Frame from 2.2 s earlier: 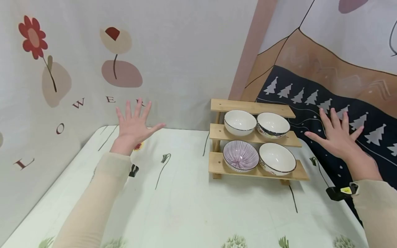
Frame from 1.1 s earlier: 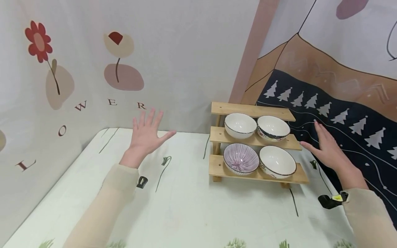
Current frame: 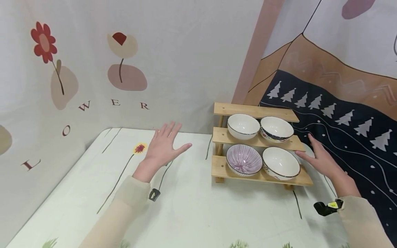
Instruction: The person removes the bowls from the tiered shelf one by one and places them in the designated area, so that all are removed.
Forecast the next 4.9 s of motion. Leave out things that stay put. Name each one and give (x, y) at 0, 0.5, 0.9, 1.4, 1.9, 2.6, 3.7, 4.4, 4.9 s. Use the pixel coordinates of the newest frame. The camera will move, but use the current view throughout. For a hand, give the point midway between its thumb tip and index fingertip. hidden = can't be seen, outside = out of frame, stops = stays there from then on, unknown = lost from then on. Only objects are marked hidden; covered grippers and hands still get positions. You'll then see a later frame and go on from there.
left hand: (180, 134) (188, 138) (196, 138) (205, 142) (212, 147) (218, 155) (227, 158) stops

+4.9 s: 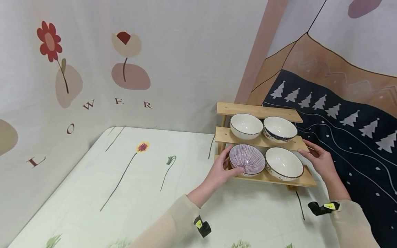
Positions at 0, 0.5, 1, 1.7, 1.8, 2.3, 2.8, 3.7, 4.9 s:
purple striped bowl: (247, 160) (246, 160) (243, 161) (235, 159) (233, 158) (223, 154) (214, 149) (201, 138) (195, 134)
left hand: (232, 156) (230, 157) (227, 157) (218, 154) (215, 153) (205, 150) (195, 146) (183, 137) (179, 133)

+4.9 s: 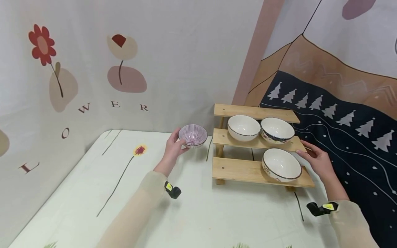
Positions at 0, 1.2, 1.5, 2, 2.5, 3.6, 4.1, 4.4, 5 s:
purple striped bowl: (193, 136) (196, 142) stops
left hand: (177, 135) (181, 140) (180, 141) (180, 141) (179, 142) (173, 140) (173, 141) (173, 141) (180, 143)

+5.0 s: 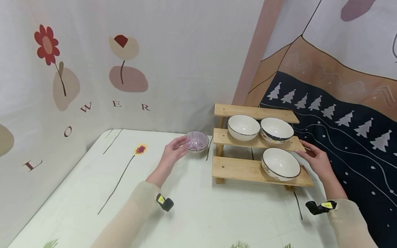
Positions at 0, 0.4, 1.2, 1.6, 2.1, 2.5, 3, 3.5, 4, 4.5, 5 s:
left hand: (181, 142) (187, 143) (202, 148) (212, 151) (221, 153) (230, 155) (238, 155) (248, 158) (256, 160) (262, 159) (264, 157)

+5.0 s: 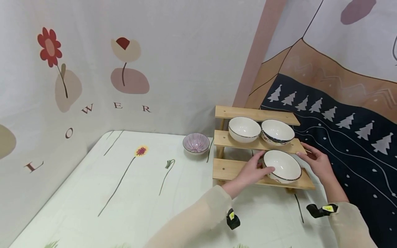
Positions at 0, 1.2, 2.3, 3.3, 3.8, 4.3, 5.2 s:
white bowl with dark rim and floral pattern: (282, 167) (280, 168) (269, 169) (251, 167) (240, 165) (228, 164) (204, 158)
left hand: (265, 159) (262, 160) (251, 161) (233, 158) (222, 157) (210, 157) (186, 153)

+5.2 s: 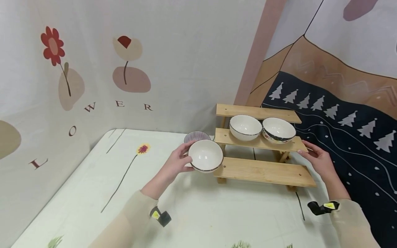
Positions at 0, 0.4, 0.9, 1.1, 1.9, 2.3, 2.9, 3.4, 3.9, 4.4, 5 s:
white bowl with dark rim and floral pattern: (205, 156) (195, 150) (184, 144) (180, 142) (171, 137) (169, 137) (168, 137) (169, 139) stops
left hand: (187, 151) (177, 146) (165, 142) (161, 140) (153, 136) (151, 136) (150, 137) (152, 139) stops

